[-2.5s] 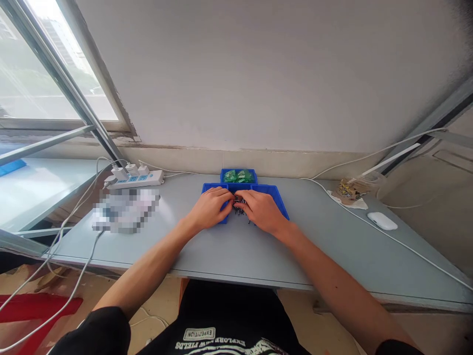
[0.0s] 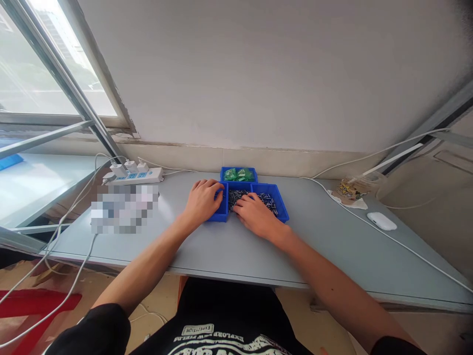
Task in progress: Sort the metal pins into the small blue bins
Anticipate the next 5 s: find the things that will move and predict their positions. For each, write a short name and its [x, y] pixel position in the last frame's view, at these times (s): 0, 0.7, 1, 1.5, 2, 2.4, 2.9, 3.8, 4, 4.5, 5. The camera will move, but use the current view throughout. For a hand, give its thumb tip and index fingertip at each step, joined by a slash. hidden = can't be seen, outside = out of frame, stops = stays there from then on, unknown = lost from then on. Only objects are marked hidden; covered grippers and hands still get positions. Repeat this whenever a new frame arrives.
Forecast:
left hand: [221, 191]/[224, 189] [225, 192]/[229, 191] [228, 194]/[232, 191] [235, 199]/[237, 200] [235, 198]/[235, 199] [235, 198]/[235, 199] [234, 194]/[235, 196] [234, 198]/[237, 199] [235, 199]/[237, 200] [234, 196]/[235, 198] [234, 217]/[235, 215]
right hand: [239, 213]/[237, 214] [242, 215]/[236, 221] [238, 199]/[235, 202] [239, 198]/[236, 200] [240, 196]/[239, 199] [239, 196]/[237, 198] [243, 191]/[240, 197] [238, 197]/[236, 200] [238, 196]/[238, 201] [271, 176]/[266, 179] [274, 179]/[266, 175]

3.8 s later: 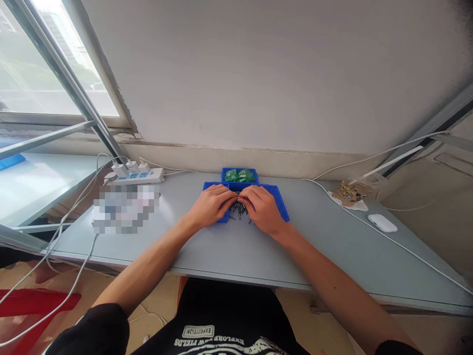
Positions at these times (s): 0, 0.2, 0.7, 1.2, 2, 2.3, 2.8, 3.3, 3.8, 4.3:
left hand: [236, 199]/[238, 200] [236, 200]/[238, 201] [235, 197]/[236, 199] [235, 218]/[236, 216] [236, 218]/[234, 217] [244, 211]/[243, 212] [237, 199]/[240, 201] [237, 196]/[238, 198] [235, 195]/[239, 193] [234, 195]/[236, 199]
right hand: [239, 198]/[238, 201] [239, 197]/[239, 202] [273, 177]/[268, 180] [276, 180]/[268, 176] [260, 187]/[255, 187] [258, 188]/[253, 189] [269, 189]/[261, 186] [241, 197]/[235, 195] [242, 195]/[239, 196] [243, 195]/[240, 195]

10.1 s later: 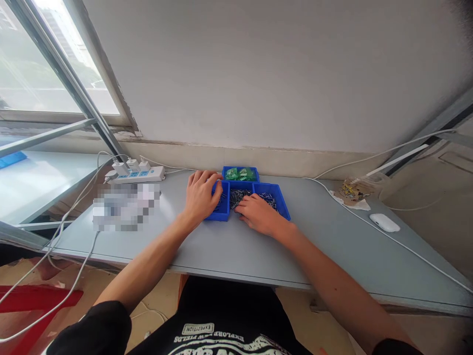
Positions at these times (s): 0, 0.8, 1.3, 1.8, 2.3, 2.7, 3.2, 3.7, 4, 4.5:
left hand: [219, 181]/[223, 180] [234, 195]/[238, 192] [234, 194]/[235, 196] [232, 192]/[233, 195] [236, 196]/[237, 198] [237, 198]/[239, 200] [237, 196]/[237, 197] [234, 193]/[234, 195] [234, 192]/[234, 195] [218, 182]/[218, 188]
right hand: [240, 216]/[240, 217] [245, 199]/[238, 198] [245, 194]/[238, 193] [245, 191]/[242, 195] [243, 194]/[239, 198] [242, 194]/[243, 202] [241, 194]/[240, 199] [244, 191]/[243, 195] [245, 190]/[247, 195] [244, 201]/[241, 202]

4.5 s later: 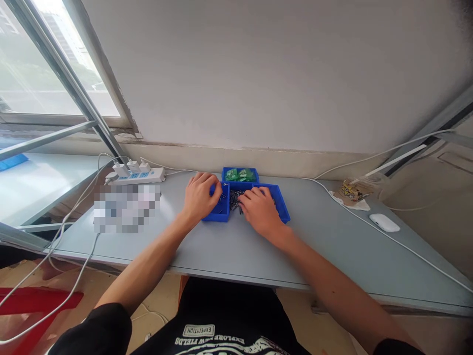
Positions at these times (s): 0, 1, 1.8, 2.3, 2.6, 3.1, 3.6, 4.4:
small dark metal pin: hidden hidden hidden hidden hidden hidden [228, 231] [240, 194]
left hand: [218, 183]/[218, 189] [211, 198]/[211, 198] [235, 186]/[234, 186] [219, 186]/[225, 179] [227, 184]/[227, 181] [226, 184]/[227, 181] [217, 179]/[222, 175] [230, 191]/[238, 188]
right hand: [244, 202]/[242, 203] [241, 213]/[236, 214] [237, 221]/[234, 228] [236, 222]/[233, 229] [237, 224]/[237, 233] [234, 228]/[237, 235] [236, 225]/[239, 230] [245, 198]/[241, 200]

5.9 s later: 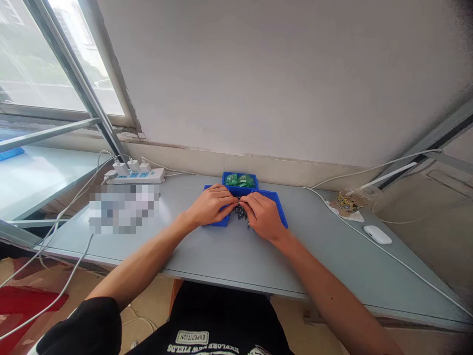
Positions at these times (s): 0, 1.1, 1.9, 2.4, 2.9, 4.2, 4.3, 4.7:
left hand: [236, 205]/[239, 206] [235, 204]/[237, 205] [235, 203]/[238, 205] [236, 204]/[237, 205] [235, 203]/[238, 205] [219, 187]/[219, 192] [218, 186]/[217, 191] [217, 179]/[216, 183]
right hand: [242, 202]/[238, 205] [242, 203]/[238, 204] [243, 201]/[240, 204] [243, 200]/[241, 205] [244, 199]/[243, 206] [240, 209]/[241, 213] [241, 215]/[241, 217] [242, 216]/[241, 218]

